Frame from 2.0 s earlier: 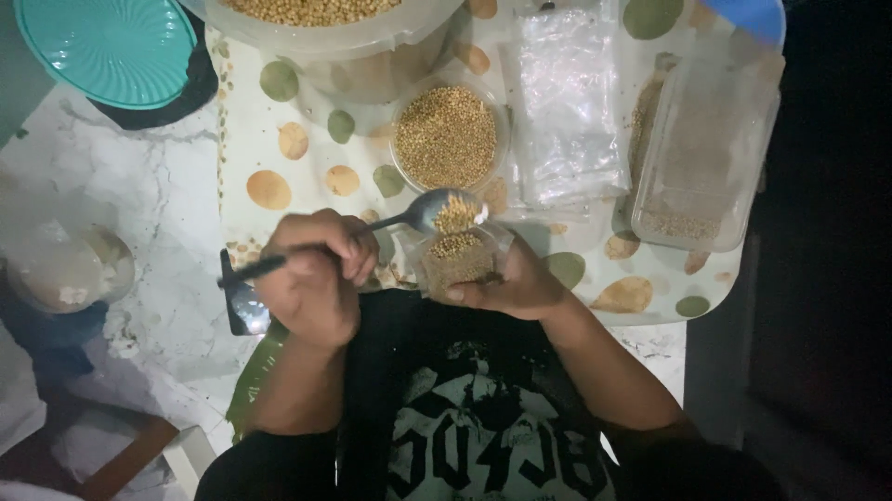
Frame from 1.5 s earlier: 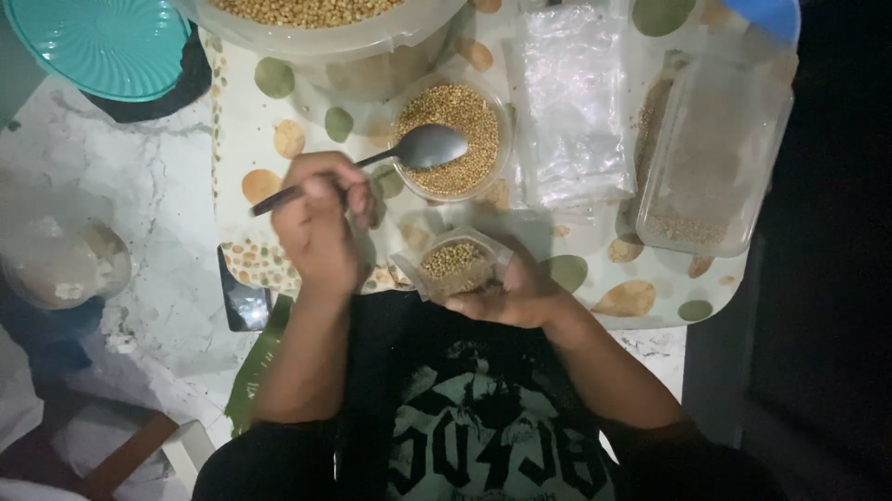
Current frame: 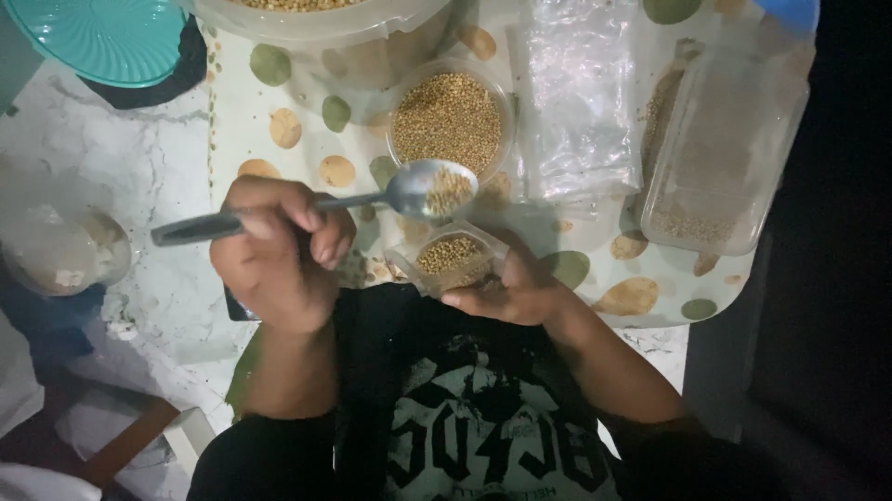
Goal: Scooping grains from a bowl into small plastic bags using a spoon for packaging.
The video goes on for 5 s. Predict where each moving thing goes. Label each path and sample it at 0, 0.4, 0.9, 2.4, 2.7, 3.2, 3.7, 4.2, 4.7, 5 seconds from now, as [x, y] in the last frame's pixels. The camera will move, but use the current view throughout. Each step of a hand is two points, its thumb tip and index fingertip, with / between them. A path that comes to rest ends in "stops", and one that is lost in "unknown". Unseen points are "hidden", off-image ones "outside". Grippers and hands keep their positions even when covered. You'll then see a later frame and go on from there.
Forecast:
metal spoon with dark handle: [343, 202] [366, 239] [373, 168] [383, 162] [358, 179] [374, 239] [407, 270] [382, 159] [396, 165] [398, 169]
clear zip pouch of grains: [452, 262] [453, 261] [453, 264] [452, 265] [455, 262] [460, 266] [468, 267] [460, 268] [443, 298] [447, 292]
left hand: [248, 216]/[308, 219] [284, 266]/[348, 264] [322, 188]/[369, 186] [337, 151]/[370, 168] [284, 177]/[329, 192] [296, 249]/[347, 266] [353, 315]/[401, 300] [340, 177]/[375, 176] [364, 167]/[398, 181] [363, 157]/[395, 177]
right hand: [447, 299]/[434, 242] [456, 294]/[438, 248] [450, 305]/[432, 262] [450, 301]/[437, 254] [453, 298]/[438, 251] [457, 296]/[445, 234] [468, 286]/[446, 235] [460, 306]/[445, 252] [447, 323]/[417, 275] [449, 322]/[420, 276]

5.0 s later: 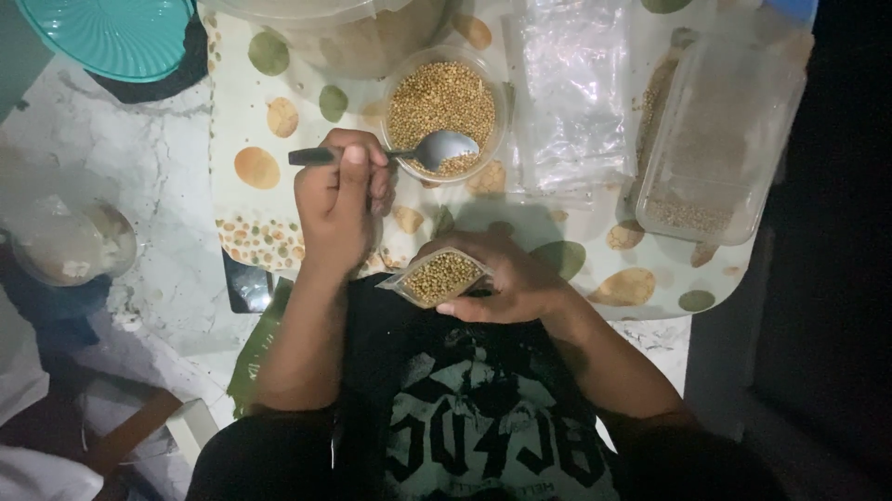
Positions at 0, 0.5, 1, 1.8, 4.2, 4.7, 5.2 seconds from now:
metal spoon with dark handle: [392, 154] [356, 175] [352, 242] [396, 177] [443, 181] stops
clear zip pouch of grains: [440, 278] [444, 263] [451, 250] [518, 238] [509, 228] [503, 221] [529, 238]
left hand: [357, 142]/[389, 163] [283, 167]/[331, 182] [288, 246]/[340, 253] [366, 184]/[361, 147] unknown
right hand: [443, 308]/[414, 262] [441, 292]/[420, 248] [447, 284]/[432, 209] [483, 268]/[492, 202] [482, 259]/[486, 198] [482, 256]/[481, 198] [511, 280]/[510, 201]

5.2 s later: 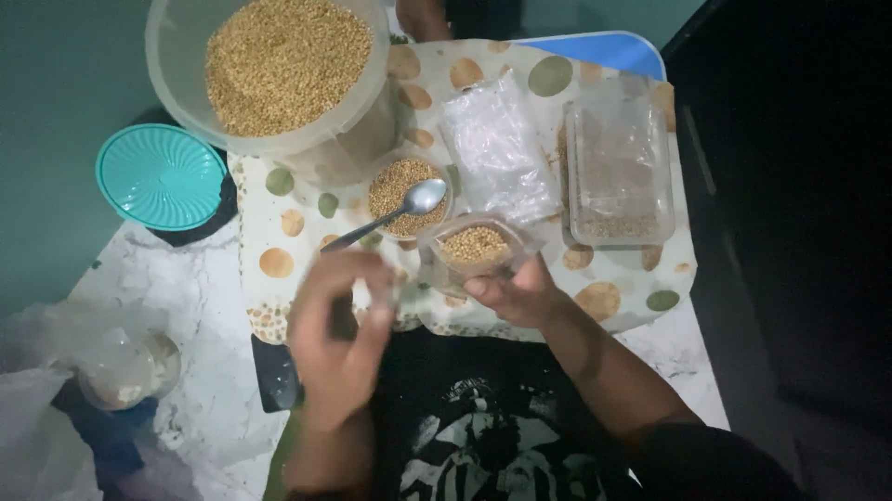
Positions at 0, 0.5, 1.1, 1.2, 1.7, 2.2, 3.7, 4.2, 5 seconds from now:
clear zip pouch of grains: [474, 250] [443, 237] [445, 258] [438, 259] [434, 273] [428, 269] [419, 270] [417, 251] [427, 259]
left hand: [389, 313]/[387, 295] [399, 257]/[394, 205] [394, 259]/[396, 227] [389, 257]/[393, 234] [385, 262]/[386, 251] [371, 262]/[377, 253] [381, 257]/[377, 253] [359, 272]/[391, 224] [390, 250]/[399, 233]
right hand: [467, 284]/[455, 229] [465, 254]/[446, 185] [464, 262]/[452, 205] [461, 262]/[446, 210] [458, 273]/[441, 222] [466, 255]/[447, 216] [430, 279]/[417, 225] [439, 269]/[425, 202] [446, 242]/[441, 213]

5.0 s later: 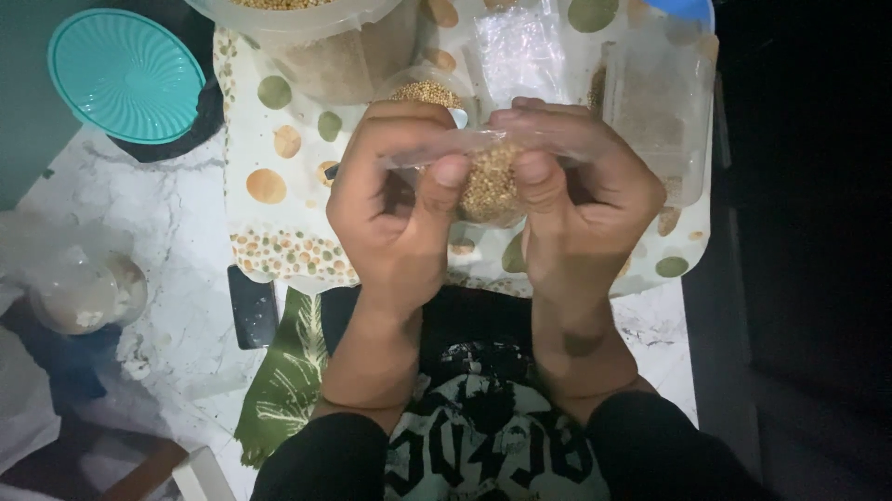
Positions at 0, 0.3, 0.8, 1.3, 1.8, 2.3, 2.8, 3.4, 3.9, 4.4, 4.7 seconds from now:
clear zip pouch of grains: [491, 175] [484, 178] [483, 176] [456, 161] [464, 164] [463, 175] [471, 164] [457, 158] [445, 153] [452, 139] [454, 143]
left hand: [455, 156]/[455, 143] [442, 161]/[447, 155] [449, 163]/[448, 159] [403, 142]/[404, 146] [422, 143]/[424, 141] [439, 147]/[442, 146] [454, 142]/[451, 136] [443, 137]/[442, 134] [428, 127]/[431, 130] [428, 122]/[420, 124] [430, 133]/[422, 127]
right hand: [527, 151]/[508, 123] [524, 155]/[499, 133] [527, 150]/[493, 139] [510, 127]/[517, 115] [519, 132]/[523, 128] [487, 142]/[485, 137] [493, 121]/[489, 127] [482, 119]/[491, 130] [464, 116]/[481, 121] [479, 103]/[499, 105] [499, 101]/[507, 112]

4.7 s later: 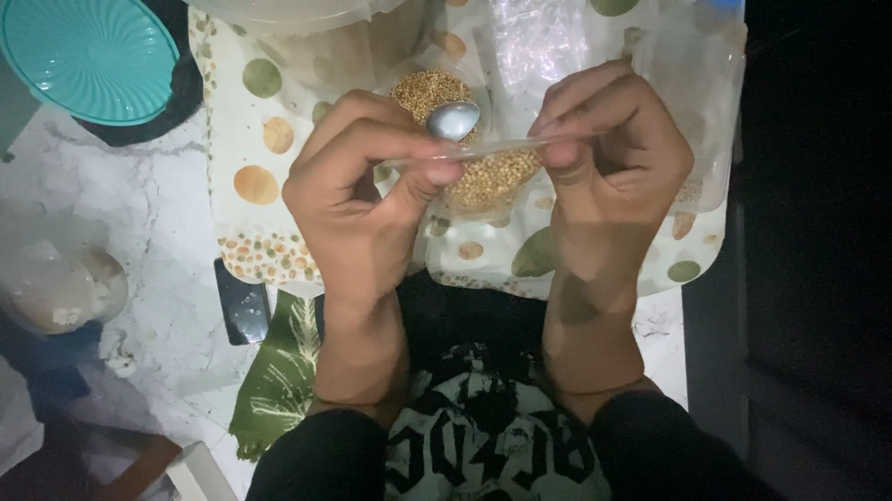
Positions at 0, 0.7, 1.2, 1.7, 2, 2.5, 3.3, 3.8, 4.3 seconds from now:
clear zip pouch of grains: [491, 174] [513, 165] [513, 97] [558, 91] [555, 90] [547, 99] [558, 158] [559, 171] [558, 155]
left hand: [462, 160]/[450, 150] [438, 139]/[453, 132] [496, 145]/[483, 125] [547, 184]/[514, 89] [526, 178]/[515, 134] [517, 192]/[507, 134] [500, 228]/[451, 243] [503, 237]/[433, 254] [511, 229]/[498, 198]
right hand: [555, 136]/[551, 138] [606, 92]/[595, 110] [597, 104]/[580, 57] [591, 107]/[580, 81] [671, 121]/[612, 139] [569, 169]/[624, 115] [659, 167]/[687, 136] [685, 160]/[626, 188] [665, 140]/[648, 203]

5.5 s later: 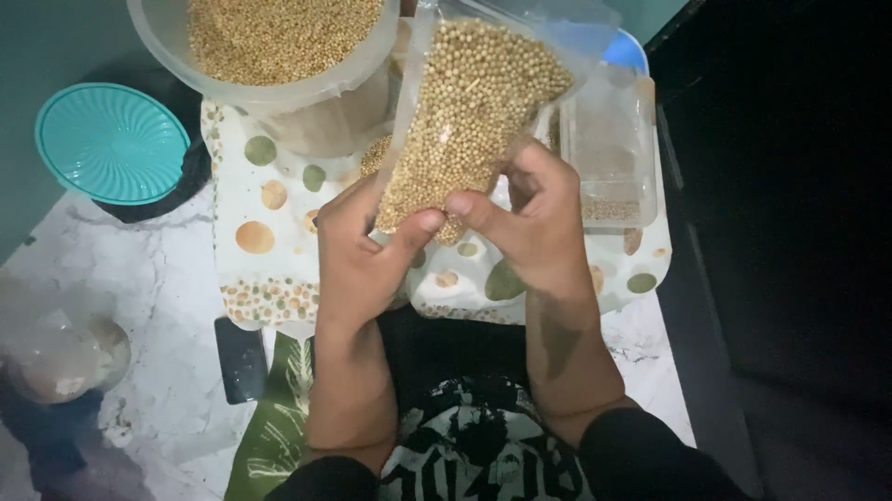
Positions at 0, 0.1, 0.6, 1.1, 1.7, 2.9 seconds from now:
clear zip pouch of grains: [474, 111] [477, 107] [460, 109] [430, 153] [426, 190] [427, 214]
left hand: [445, 212]/[430, 189] [446, 210]/[433, 191] [423, 202]/[416, 215] [393, 225]/[391, 203] [382, 243]/[410, 199] [393, 204]/[399, 227]
right hand: [446, 200]/[464, 161] [446, 188]/[470, 164] [443, 192]/[453, 157] [424, 233]/[433, 193] [422, 226]/[432, 181] [434, 206]/[466, 219]

